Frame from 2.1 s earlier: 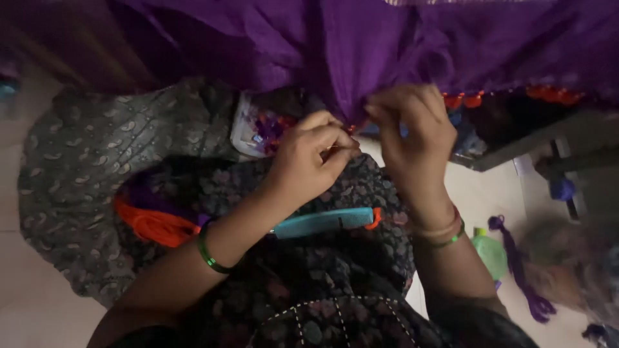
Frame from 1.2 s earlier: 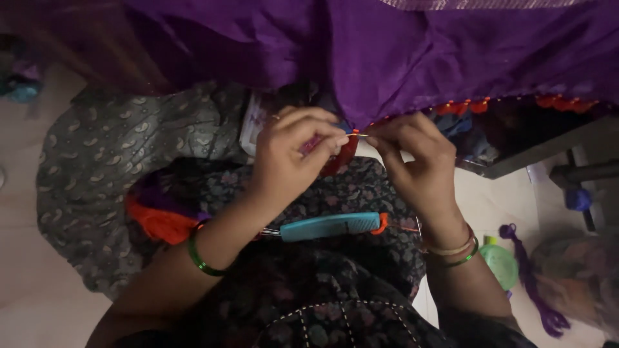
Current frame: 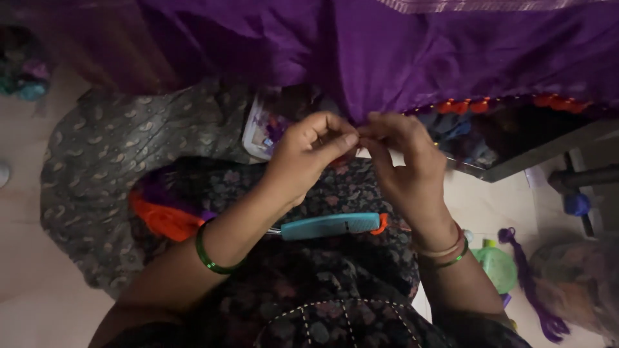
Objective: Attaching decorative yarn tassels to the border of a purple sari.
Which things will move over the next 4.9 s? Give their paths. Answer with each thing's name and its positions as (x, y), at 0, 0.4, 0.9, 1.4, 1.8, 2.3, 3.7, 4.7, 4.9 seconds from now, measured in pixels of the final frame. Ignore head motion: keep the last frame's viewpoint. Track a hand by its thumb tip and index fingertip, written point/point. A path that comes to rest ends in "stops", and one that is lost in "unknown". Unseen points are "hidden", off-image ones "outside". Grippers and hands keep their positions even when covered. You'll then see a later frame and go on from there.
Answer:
purple sari with gold border: (353, 56) (347, 56) (357, 55) (355, 60) (353, 57) (354, 26) (352, 22) (358, 24) (355, 27)
orange yarn strand bundle: (341, 159) (339, 155) (336, 150) (352, 161) (347, 162) (352, 138) (326, 143) (338, 133) (339, 135)
large metal scissors: hidden hidden hidden hidden hidden hidden (402, 175) (432, 137) (429, 135)
thin gold thread: (360, 138) (369, 141) (380, 144) (373, 147) (361, 141) hidden (336, 101) hidden hidden
left hand: (352, 137)/(353, 136) (354, 146)/(350, 138) (367, 150)/(361, 148) (351, 141)/(345, 142) (339, 124)/(344, 125) (350, 128)/(345, 126) (325, 106)/(322, 110) (348, 104)/(356, 105) (347, 110)/(355, 114)
right hand: (366, 138)/(375, 118) (363, 141)/(360, 127) (398, 144)/(402, 134) (396, 151)/(402, 150) (380, 138)/(391, 140) (370, 248)/(370, 240) (415, 226)/(418, 221) (452, 187)/(471, 164) (445, 185)/(464, 159)

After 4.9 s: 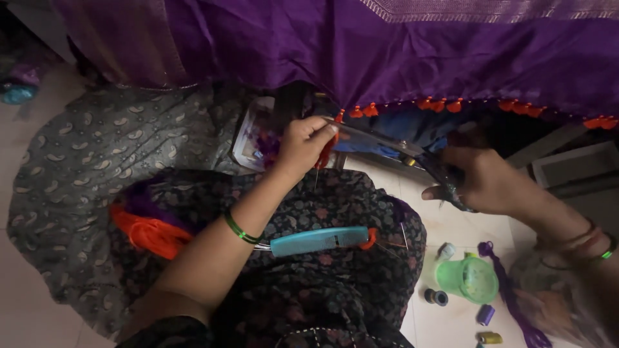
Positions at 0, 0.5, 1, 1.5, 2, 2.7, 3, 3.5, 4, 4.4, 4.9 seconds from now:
purple sari with gold border: (343, 52) (343, 54) (319, 73) stops
orange yarn strand bundle: (327, 150) (326, 150) (313, 156) (278, 211) (280, 188) (345, 185) (367, 189) (464, 244) (447, 227) (441, 237) (445, 242)
large metal scissors: (410, 151) (407, 150) (407, 189) hidden hidden hidden hidden hidden hidden hidden hidden
left hand: (335, 127)/(343, 131) (334, 126)/(340, 132) (319, 137)/(326, 140) (268, 230)/(276, 233) (234, 190)/(246, 189) (325, 194)/(323, 175) (297, 203)/(286, 202) (299, 158)/(309, 126) (289, 154)/(303, 129) (291, 151)/(300, 127) (297, 150)/(295, 146)
right hand: (425, 197)/(442, 173) (420, 199)/(443, 176) (454, 220)/(425, 192) (382, 265)/(375, 263) (318, 182)/(311, 174) (321, 177)/(323, 173) (496, 170)/(481, 166) (539, 246)/(504, 248) (491, 225)/(506, 223) (492, 239)/(502, 241) (491, 236)/(499, 238)

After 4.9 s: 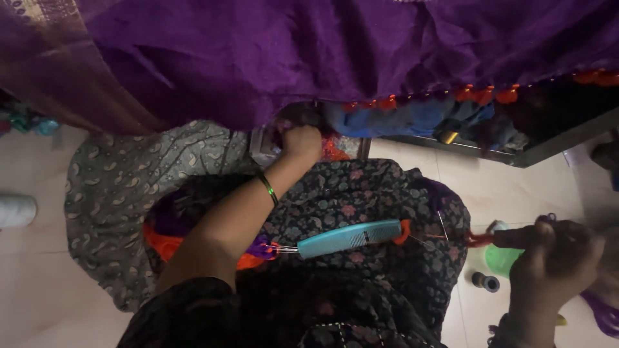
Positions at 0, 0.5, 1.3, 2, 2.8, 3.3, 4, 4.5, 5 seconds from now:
purple sari with gold border: (319, 53) (319, 53) (319, 53) (319, 53) (319, 53) (319, 53) (331, 66) (328, 79) (331, 79)
orange yarn strand bundle: (484, 239) (480, 238) (516, 252) (362, 196) (338, 204) (338, 233) stops
purple yarn strand bundle: (435, 196) (435, 196) (435, 196) (435, 196) (435, 196) (386, 195) hidden hidden hidden
sewing needle: (443, 226) (443, 226) (443, 226) (443, 226) (418, 206) (394, 185) hidden hidden (346, 160)
left hand: (314, 140)/(312, 136) (313, 127)/(309, 111) (256, 148)/(255, 138) (334, 200)/(323, 200) (292, 193)/(290, 181) (376, 204)/(365, 196) (333, 136)/(334, 149) (335, 171)/(337, 173) (338, 166)/(337, 174)
right hand: (543, 232)/(554, 235) (532, 231)/(539, 235) (593, 241)/(574, 241) (467, 189)/(474, 193) (445, 213)/(444, 215) (383, 195)/(394, 189) (357, 162)/(357, 162) (370, 171)/(362, 171) (349, 170)/(354, 168)

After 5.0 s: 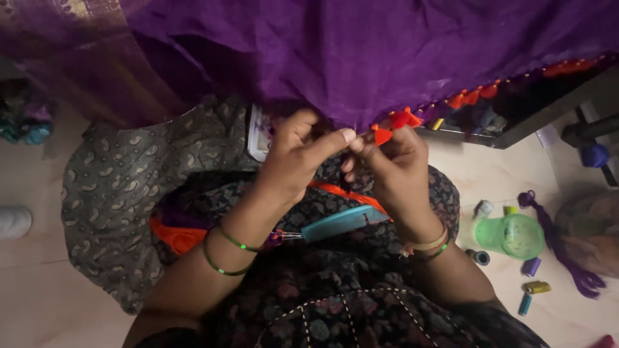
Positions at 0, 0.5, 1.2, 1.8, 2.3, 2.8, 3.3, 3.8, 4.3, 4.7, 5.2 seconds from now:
purple sari with gold border: (334, 58) (332, 24) (334, 8) (325, 30) (330, 34) (329, 34) (371, 89) (371, 102) (364, 104) (368, 103) (373, 101)
purple yarn strand bundle: hidden hidden (354, 139) (356, 138) (394, 145) (357, 136) (364, 121) (344, 136) (339, 139) (340, 131) (342, 132)
sewing needle: (355, 130) hidden hidden (501, 38) hidden hidden hidden hidden hidden hidden (422, 210)
left hand: (350, 131)/(349, 140) (365, 127)/(359, 148) (357, 111)/(368, 125) (359, 110)/(373, 125) (351, 135)/(363, 120) (351, 136)/(365, 137) (351, 112)/(344, 114) (353, 118)/(349, 120) (347, 114)/(344, 102) (345, 113)/(341, 103) (353, 113)/(347, 99)
right hand: (358, 139)/(363, 137) (405, 136)/(419, 126) (391, 102)/(405, 103) (502, 27)/(514, 38) (528, 122)/(531, 122) (405, 142)/(376, 144) (381, 112)/(363, 135) (414, 180)/(415, 176) (419, 206)/(414, 196) (419, 203)/(419, 196) (348, 221)/(335, 214)

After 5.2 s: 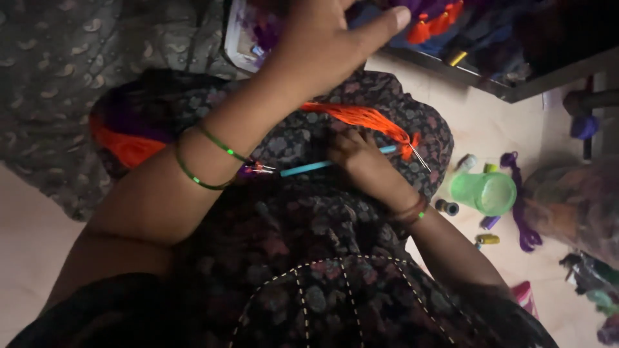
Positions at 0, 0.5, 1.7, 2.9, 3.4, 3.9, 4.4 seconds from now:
purple sari with gold border: (426, 7) outside outside outside outside outside outside
teal comb: (334, 161) (423, 122) (462, 131) (329, 158) stops
purple yarn strand bundle: (372, 47) (374, 50) (371, 51) (366, 78) (379, 89) (371, 88) hidden
left hand: (404, 14)/outside (408, 2)/(406, 15) (395, 7)/(394, 33) (391, 30)/(372, 48) (398, 49)/(381, 14) (387, 53)/(386, 68) (380, 40)/(380, 45)
right hand: (342, 164)/(329, 154) (405, 134)/(400, 113) (412, 147)/(414, 136) (386, 58)/(387, 49) (421, 48)/(389, 62) (394, 89)/(393, 91) outside

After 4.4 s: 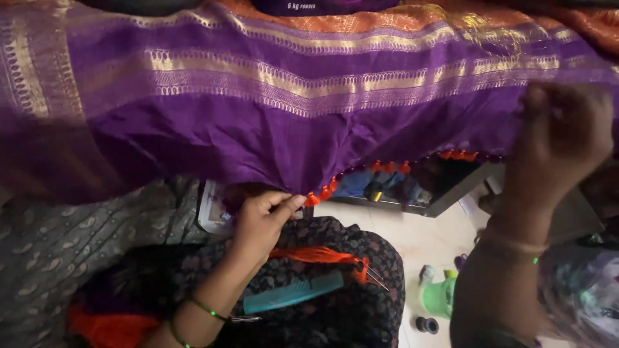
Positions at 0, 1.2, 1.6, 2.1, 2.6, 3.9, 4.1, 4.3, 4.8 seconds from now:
purple sari with gold border: (305, 106) (280, 118) (272, 130) (268, 131) (268, 138) (277, 141) (267, 129) (262, 122) (265, 123)
purple yarn strand bundle: hidden (304, 210) (292, 196) (294, 200) (296, 204) (290, 226) (280, 225) hidden hidden
thin gold thread: hidden hidden hidden (301, 237) (306, 237) (320, 210) hidden hidden hidden
left hand: (301, 200)/(304, 201) (304, 195)/(310, 202) (283, 182)/(289, 184) (292, 195)/(298, 198) (290, 188)/(301, 192) (301, 209)/(299, 212) (299, 209)/(296, 207) (287, 195)/(295, 188) (286, 191)/(282, 185)
right hand: (535, 103)/(539, 99) (319, 230)/(321, 223) (477, 256)/(473, 234) (293, 245)/(271, 213) (338, 260)/(339, 228) (341, 213)/(330, 202) (296, 190)/(281, 186) (272, 188)/(254, 180) (281, 177)/(277, 167)

